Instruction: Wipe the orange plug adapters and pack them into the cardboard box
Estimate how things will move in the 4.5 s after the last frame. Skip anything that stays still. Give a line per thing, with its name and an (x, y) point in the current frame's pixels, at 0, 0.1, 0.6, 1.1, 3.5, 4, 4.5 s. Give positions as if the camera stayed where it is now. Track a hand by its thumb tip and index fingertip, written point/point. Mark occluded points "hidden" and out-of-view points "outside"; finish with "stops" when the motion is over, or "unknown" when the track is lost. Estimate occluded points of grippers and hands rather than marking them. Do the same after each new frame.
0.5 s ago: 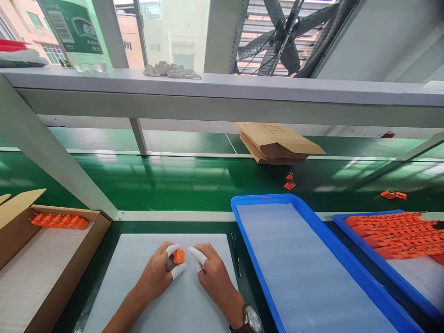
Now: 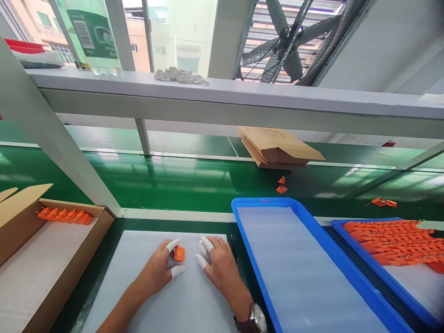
orange plug adapter: (179, 253) (179, 253) (174, 251) (121, 239) (91, 220) stops
left hand: (182, 264)/(183, 241) (183, 266)/(183, 241) (178, 252)/(183, 246) (112, 239)/(120, 228) unknown
right hand: (206, 254)/(201, 240) (203, 253)/(201, 240) (188, 274)/(185, 281) (188, 275)/(182, 282) (187, 276)/(179, 278) (184, 281)/(180, 284) (197, 252)/(198, 252)

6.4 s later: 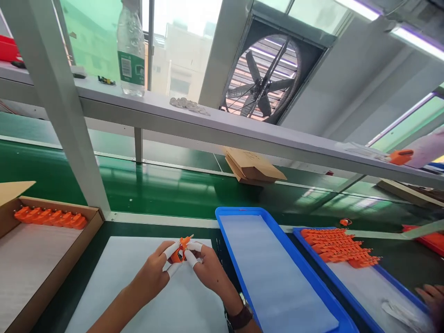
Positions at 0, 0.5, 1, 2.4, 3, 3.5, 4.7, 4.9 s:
left hand: (176, 260)/(184, 246) (174, 270)/(172, 243) (167, 269)/(171, 243) (168, 270)/(176, 250) (168, 268)/(173, 251) (168, 269)/(173, 250) (167, 267)/(170, 248) (166, 267)/(170, 247)
right hand: (187, 251)/(180, 255) (183, 255)/(175, 260) (184, 260)/(182, 270) (182, 259)/(181, 268) (187, 257)/(184, 264) (187, 252)/(182, 257) (192, 254)/(183, 250) (202, 249)/(195, 242)

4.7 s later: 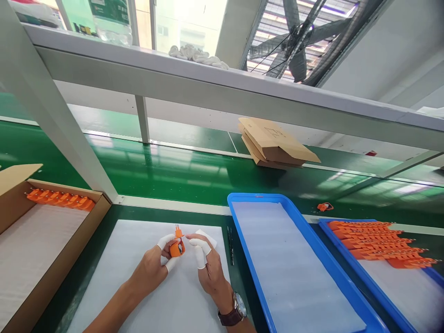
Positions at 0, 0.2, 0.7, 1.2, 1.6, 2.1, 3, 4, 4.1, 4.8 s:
small white wiping cloth: (207, 238) (201, 240) (192, 250) (192, 249) (187, 255) (191, 245) (192, 250) (183, 261) (183, 263) (185, 246)
left hand: (173, 256)/(176, 236) (172, 256)/(176, 235) (173, 257)/(177, 245) (173, 257)/(178, 245) (174, 257)/(179, 246) (176, 254)/(178, 244) (176, 253)/(178, 243) (173, 252)/(176, 243) stops
right hand: (200, 247)/(190, 242) (211, 241)/(204, 233) (201, 259)/(186, 249) (202, 260)/(189, 253) (188, 255)/(182, 256) (193, 245)/(187, 243) (195, 249)/(189, 246) (190, 259)/(181, 254) (189, 260)/(181, 256) (194, 251)/(186, 243)

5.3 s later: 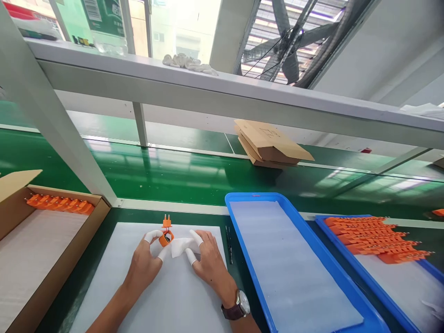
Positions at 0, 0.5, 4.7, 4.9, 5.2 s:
orange plug adapter: (166, 236) (154, 236) stops
small white wiping cloth: (180, 246) (185, 245) (216, 243) stops
left hand: (163, 249)/(163, 234) (150, 248)/(152, 233) unknown
right hand: (195, 250)/(189, 232) (207, 253)/(192, 241) (189, 264)/(186, 272) (189, 259)/(183, 263) (191, 251)/(179, 245)

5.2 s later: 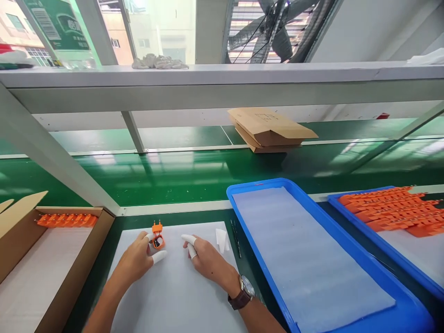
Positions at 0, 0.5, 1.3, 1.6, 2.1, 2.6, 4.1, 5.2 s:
orange plug adapter: (158, 240) (180, 246) (170, 242) (169, 247) (171, 247) (170, 247) (167, 254) (171, 252)
left hand: (162, 248)/(158, 244) (184, 260)/(188, 245) (170, 249)/(171, 231) (171, 254)/(176, 239) (168, 253)/(176, 239) (169, 250)/(177, 236) (174, 260)/(177, 247) (176, 260)/(176, 251)
right hand: (194, 251)/(182, 245) (188, 239)/(186, 227) (182, 247)/(180, 239) (181, 244)/(181, 238) (179, 244)/(179, 239) (176, 251)/(175, 244) (178, 255)/(172, 250) (179, 254)/(174, 251)

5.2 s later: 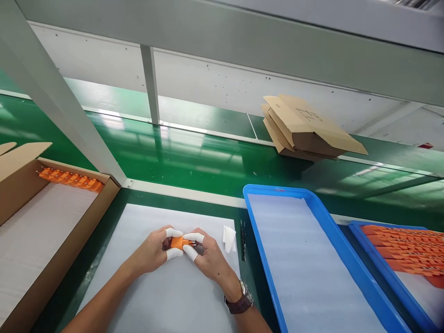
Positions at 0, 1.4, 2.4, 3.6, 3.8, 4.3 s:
small white wiping cloth: (229, 239) (229, 239) (229, 239) (197, 252) (194, 268) (190, 271)
left hand: (182, 250)/(183, 240) (182, 250)/(193, 234) (178, 239)/(189, 230) (181, 252)/(190, 238) stops
right hand: (187, 246)/(181, 241) (190, 248)/(185, 233) (187, 246)/(183, 230) (206, 260)/(186, 243) (205, 271)/(186, 267) (199, 270)/(185, 273)

